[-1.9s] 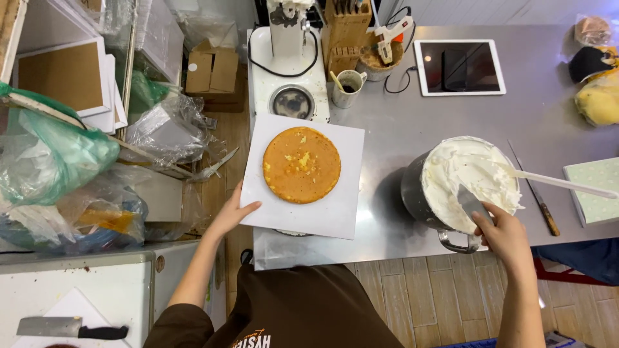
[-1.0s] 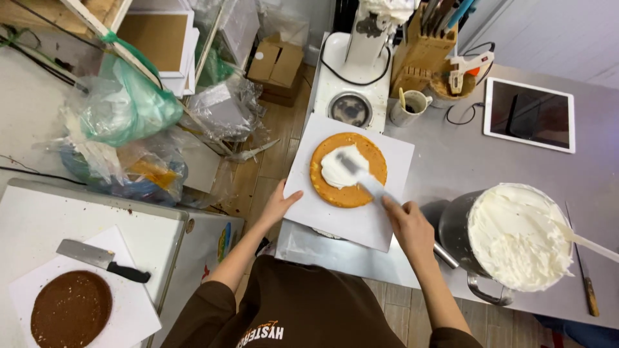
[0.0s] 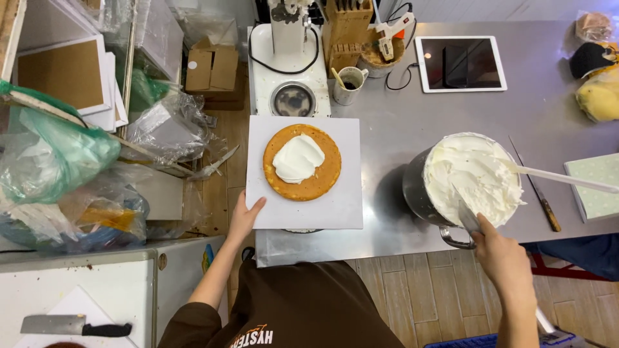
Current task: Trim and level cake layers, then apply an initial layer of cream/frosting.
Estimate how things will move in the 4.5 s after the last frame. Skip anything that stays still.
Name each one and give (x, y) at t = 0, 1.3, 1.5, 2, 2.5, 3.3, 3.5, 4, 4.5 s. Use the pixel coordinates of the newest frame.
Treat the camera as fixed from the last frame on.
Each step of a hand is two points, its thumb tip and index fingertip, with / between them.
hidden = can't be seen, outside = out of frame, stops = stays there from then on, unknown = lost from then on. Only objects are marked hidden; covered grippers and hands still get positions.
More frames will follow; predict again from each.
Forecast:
long metal icing spatula: (471, 220) (340, 192) (341, 186) (328, 192) (330, 205) (330, 181) (335, 199) (340, 206) (505, 173)
yellow sponge cake layer: (302, 162) (315, 161) (312, 162) (305, 160) (314, 176) (308, 180) (305, 179) (299, 179) (286, 170)
white square cake board: (305, 174) (316, 173) (314, 174) (307, 172) (316, 187) (309, 191) (306, 190) (301, 191) (293, 180)
left hand: (264, 198)/(253, 189) (273, 197)/(258, 185) (271, 196)/(260, 186) (266, 197)/(262, 189) (274, 213)/(270, 203) (269, 217)/(263, 206) (265, 216)/(260, 204) (260, 219)/(257, 209) (255, 215)/(253, 212)
right hand: (474, 235)/(479, 216) (357, 211)/(350, 194) (355, 204)/(348, 187) (346, 208)/(340, 192) (347, 216)/(336, 203) (341, 193)/(338, 182) (347, 211)/(339, 196) (347, 226)/(345, 210) (518, 207)/(514, 181)

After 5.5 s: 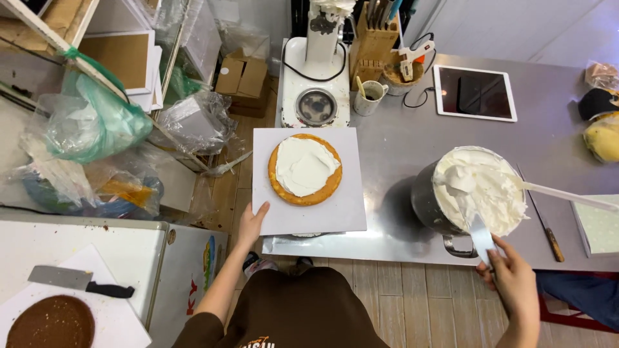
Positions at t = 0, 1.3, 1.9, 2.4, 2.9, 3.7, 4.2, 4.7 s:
long metal icing spatula: (482, 240) (360, 203) (353, 195) (366, 192) (351, 184) (370, 186) (340, 193) (349, 202)
left hand: (267, 204)/(262, 205) (271, 203)/(267, 200) (269, 203)/(266, 199) (272, 197)/(268, 192) stops
right hand: (488, 253)/(488, 237) (370, 218)/(361, 200) (359, 209)/(354, 196) (372, 212)/(369, 196) (357, 200)/(352, 185) (373, 206)/(369, 191) (353, 207)/(349, 192) (358, 214)/(353, 199)

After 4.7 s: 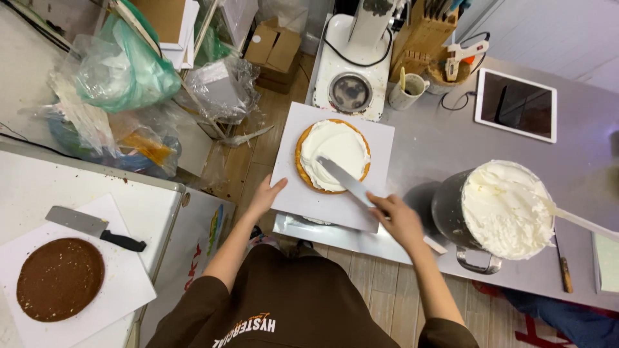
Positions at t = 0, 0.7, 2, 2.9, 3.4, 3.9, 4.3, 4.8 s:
long metal icing spatula: (366, 195) (366, 208) (306, 211) (224, 258) (243, 265) (255, 257) (330, 235) (384, 229)
yellow sponge cake layer: (333, 157) (334, 162) (322, 180) (322, 180) (322, 180) (322, 180) (322, 180) hidden
white square cake board: (333, 166) (333, 174) (314, 188) stops
chocolate cake layer: (60, 279) (60, 279) (60, 279) (67, 308) (36, 295) (9, 257) (213, 165) (306, 158)
left hand: (285, 179)/(283, 175) (287, 183)/(284, 178) (235, 238)/(239, 235) (125, 303)/(93, 290) (48, 305)/(35, 295) outside (188, 165)/(190, 147) (303, 138)/(304, 126)
right hand: (373, 209)/(370, 193) (385, 230)/(382, 215) (310, 221)/(297, 219) (232, 291)/(222, 281) (244, 293)/(238, 278) (254, 284)/(248, 269) (319, 261)/(318, 243) (369, 250)/(368, 234)

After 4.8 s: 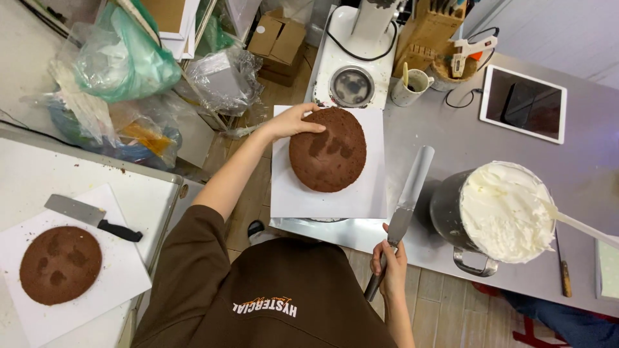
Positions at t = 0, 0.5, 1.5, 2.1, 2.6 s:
long metal icing spatula: (400, 220) (394, 211) (426, 199) (500, 201) (515, 244)
white square cake board: (328, 164) (328, 164) (339, 160) (324, 155) (323, 152)
chocolate cake layer: (328, 150) (331, 149) (347, 145) (328, 140) (328, 139)
left hand: (324, 130)/(324, 118) (328, 136)/(334, 110) (322, 168)/(320, 134) (313, 175)/(327, 163) (281, 139)/(279, 115)
right hand: (386, 241)/(384, 226) (381, 232)/(379, 217) (425, 222)/(415, 211) (510, 233)/(500, 228) (532, 261)/(535, 256)

